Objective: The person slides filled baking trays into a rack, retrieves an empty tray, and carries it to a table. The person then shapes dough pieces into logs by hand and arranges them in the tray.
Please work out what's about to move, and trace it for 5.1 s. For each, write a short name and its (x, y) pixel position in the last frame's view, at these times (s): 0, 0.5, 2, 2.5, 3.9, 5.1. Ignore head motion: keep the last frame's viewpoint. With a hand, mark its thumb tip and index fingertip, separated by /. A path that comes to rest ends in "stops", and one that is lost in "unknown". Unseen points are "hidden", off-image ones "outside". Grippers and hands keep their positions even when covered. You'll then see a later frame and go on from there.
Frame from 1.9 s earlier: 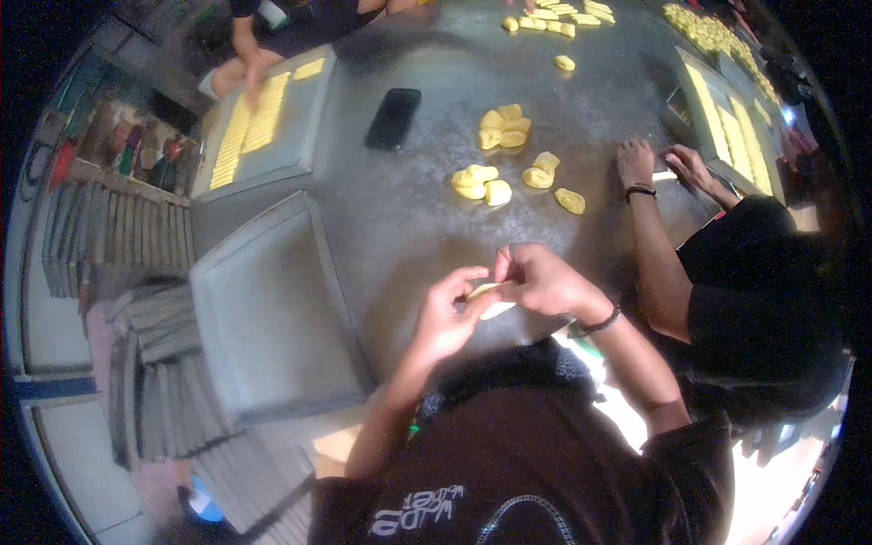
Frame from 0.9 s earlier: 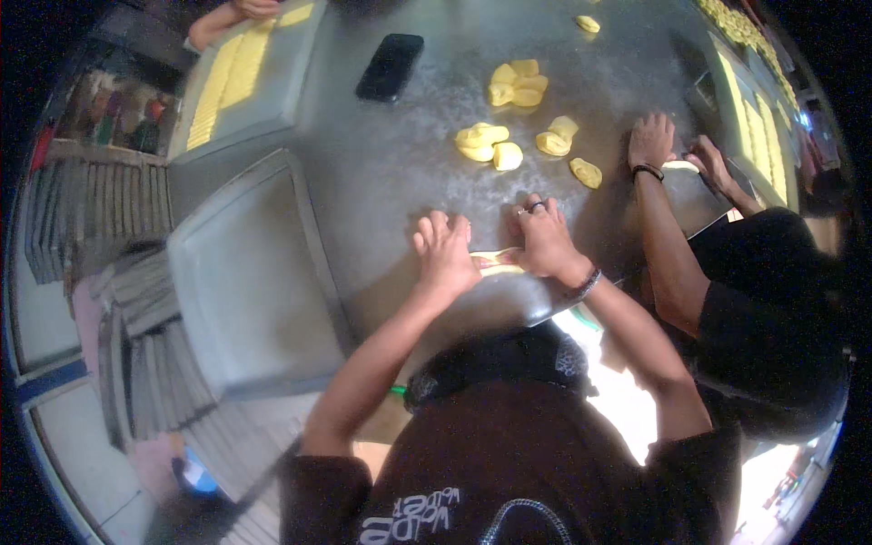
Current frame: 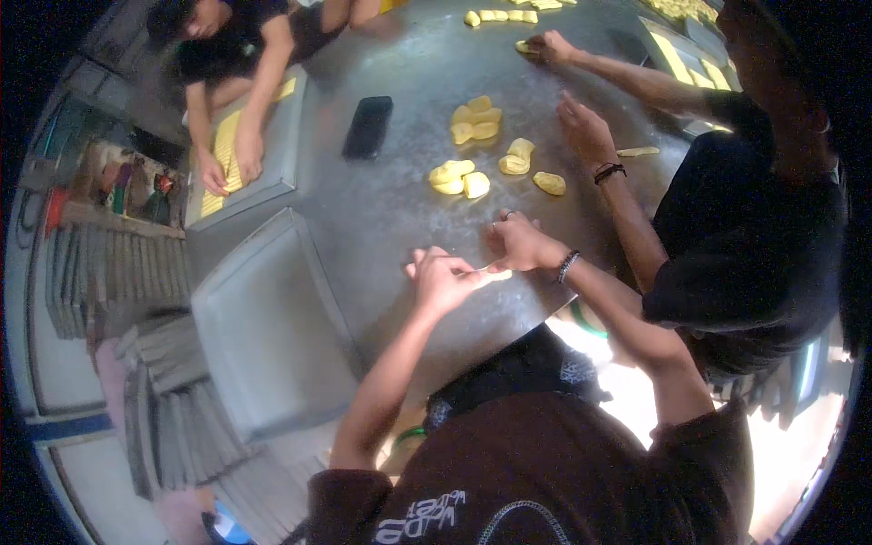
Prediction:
yellow dough piece: (493, 275) (483, 275) (483, 274) (483, 268) stops
yellow dough piece: (476, 184) (476, 184) (476, 184) (476, 184) (483, 175) (460, 277)
left hand: (482, 280)/(468, 273) (470, 274)/(451, 264) (472, 264)/(458, 257) (466, 261)/(452, 254) (458, 253)/(449, 250) (433, 268)/(433, 263)
right hand: (493, 275)/(494, 251) (496, 264)/(494, 226) (507, 258)/(510, 236) (508, 252)/(509, 235) (488, 178)/(489, 167) (461, 271)/(448, 271)

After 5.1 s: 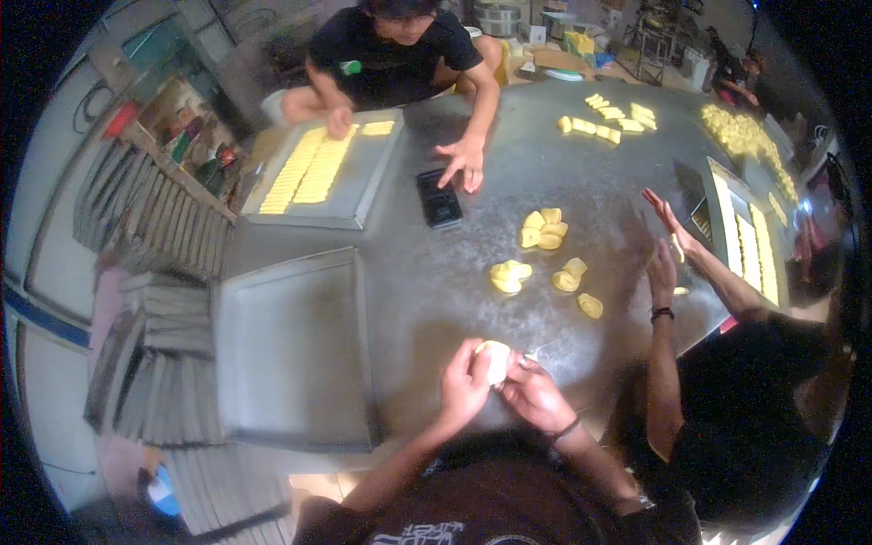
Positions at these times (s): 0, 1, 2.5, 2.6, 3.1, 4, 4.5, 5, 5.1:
yellow dough piece: (495, 361) (458, 366) (488, 392) (489, 393) (485, 391) (494, 392) (496, 392) (496, 404) (495, 403)
left hand: (486, 349)/(486, 345) (457, 356)/(472, 359) (492, 391)/(488, 374) (491, 391)/(486, 373) (481, 383)/(480, 381) (485, 392)/(477, 381) (487, 389)/(473, 376) (486, 405)/(469, 387) (485, 404)/(469, 386)
right hand: (509, 358)/(498, 356) (486, 390)/(480, 374) (494, 392)/(492, 389) (496, 392)/(494, 390) (489, 390)/(491, 386) (506, 392)/(514, 375) (508, 389)/(523, 365) (513, 404)/(530, 391) (514, 399)/(532, 389)

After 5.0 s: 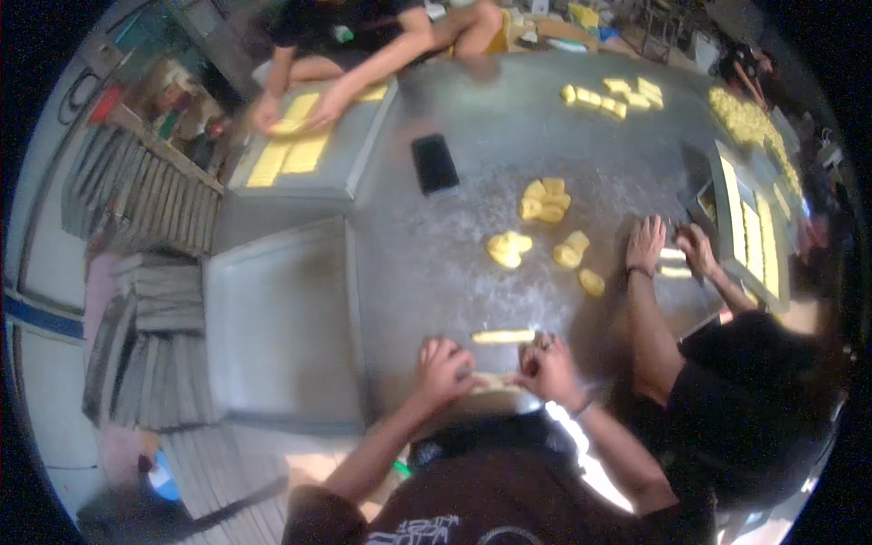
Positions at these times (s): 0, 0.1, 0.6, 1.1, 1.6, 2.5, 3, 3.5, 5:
yellow dough piece: (504, 337) (504, 337) (504, 337) (504, 337) (504, 337) (504, 337) (504, 337) (504, 337) (498, 361)
left hand: (484, 384)/(466, 364) (483, 383)/(466, 364) (505, 395)/(495, 387) (490, 386)/(466, 370) (485, 380)/(468, 366) (488, 370)/(470, 355) (485, 379)/(471, 365) (486, 366)/(471, 357) (479, 375)/(483, 361)
right hand: (512, 384)/(530, 371) (513, 378)/(532, 368) (508, 390)/(520, 366) (511, 385)/(526, 367) (515, 376)/(529, 356) (516, 368)/(525, 346) (521, 376)/(534, 363) (520, 362)/(532, 351) (524, 372)/(523, 360)

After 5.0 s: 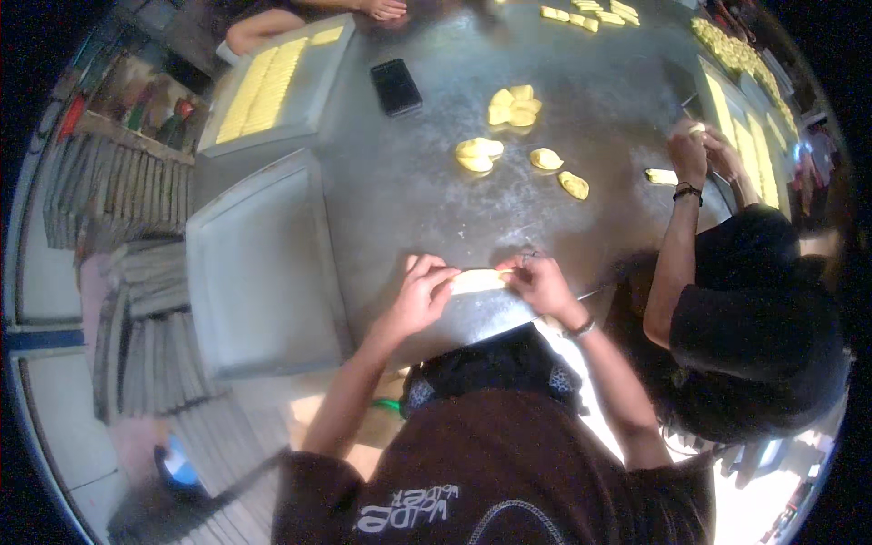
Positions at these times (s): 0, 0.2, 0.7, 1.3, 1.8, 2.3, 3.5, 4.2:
yellow dough piece: (478, 275) (477, 274) (476, 276) (474, 262) (464, 250) stops
yellow dough piece: (478, 285) (477, 284) (476, 285) (475, 271) (465, 259) stops
yellow dough piece: (546, 159) (546, 159) (546, 159) (546, 159) (546, 159) (527, 167) (463, 276) (446, 286)
left hand: (454, 286)/(457, 270) (462, 298)/(458, 270) (449, 283)/(456, 266) (449, 278)/(449, 258) (440, 250)/(435, 230) (457, 267)/(448, 233) (429, 264)/(447, 252) (430, 295)/(444, 282)
right hand: (505, 281)/(502, 268) (505, 294)/(502, 269) (503, 290)/(497, 267) (500, 268)/(494, 252) (498, 225)/(503, 210) (536, 159)/(532, 149) (482, 284)/(473, 278) (461, 314)/(454, 293)

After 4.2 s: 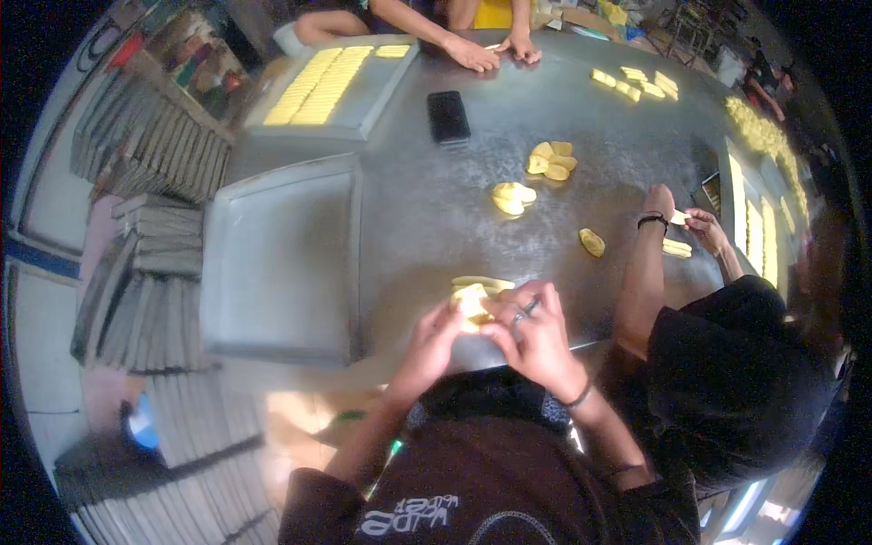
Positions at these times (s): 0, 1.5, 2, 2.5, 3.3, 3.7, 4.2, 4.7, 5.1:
yellow dough piece: (473, 305) (492, 333) (492, 342) (497, 327) stops
left hand: (464, 307)/(475, 299) (492, 336)/(491, 319) (492, 338)/(488, 332) (487, 324)/(469, 310) (492, 327)/(470, 310) (490, 311)/(469, 296) stops
right hand: (490, 326)/(489, 306) (503, 339)/(497, 329) (504, 336)/(507, 333) (516, 324)/(529, 294) (511, 329)/(521, 301) (512, 315)/(519, 286) (512, 299)/(519, 277) (512, 301)/(526, 286) (509, 308)/(519, 285)

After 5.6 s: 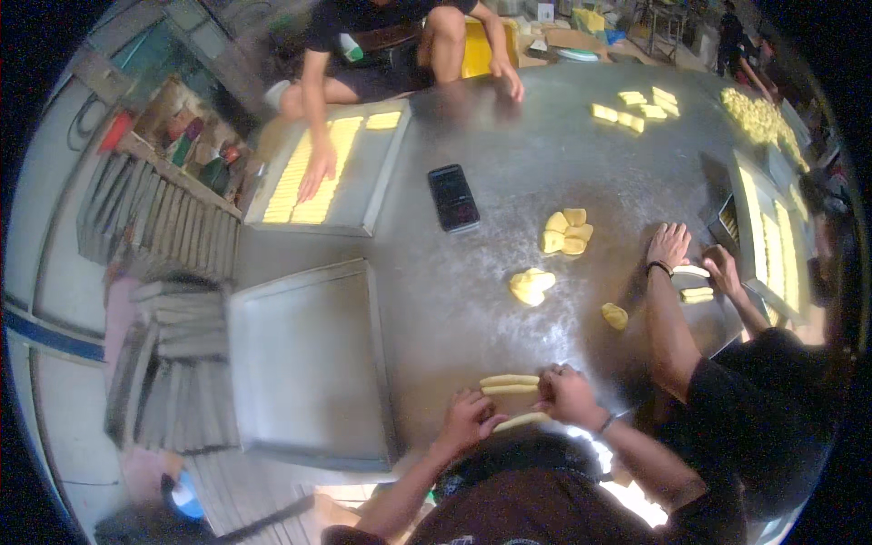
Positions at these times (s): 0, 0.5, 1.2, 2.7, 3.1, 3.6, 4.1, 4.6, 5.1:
yellow dough piece: (508, 380) (508, 380) (508, 380) (511, 394) (521, 392) (518, 392) (519, 389) (505, 388) (508, 393)
left hand: (503, 417)/(492, 409) (505, 416)/(490, 409) (493, 402)/(475, 393) (493, 410)/(502, 398) (507, 417)/(508, 396) (516, 423)/(510, 391) (502, 400)/(497, 391) (484, 407)/(488, 394) (484, 411)/(484, 399)

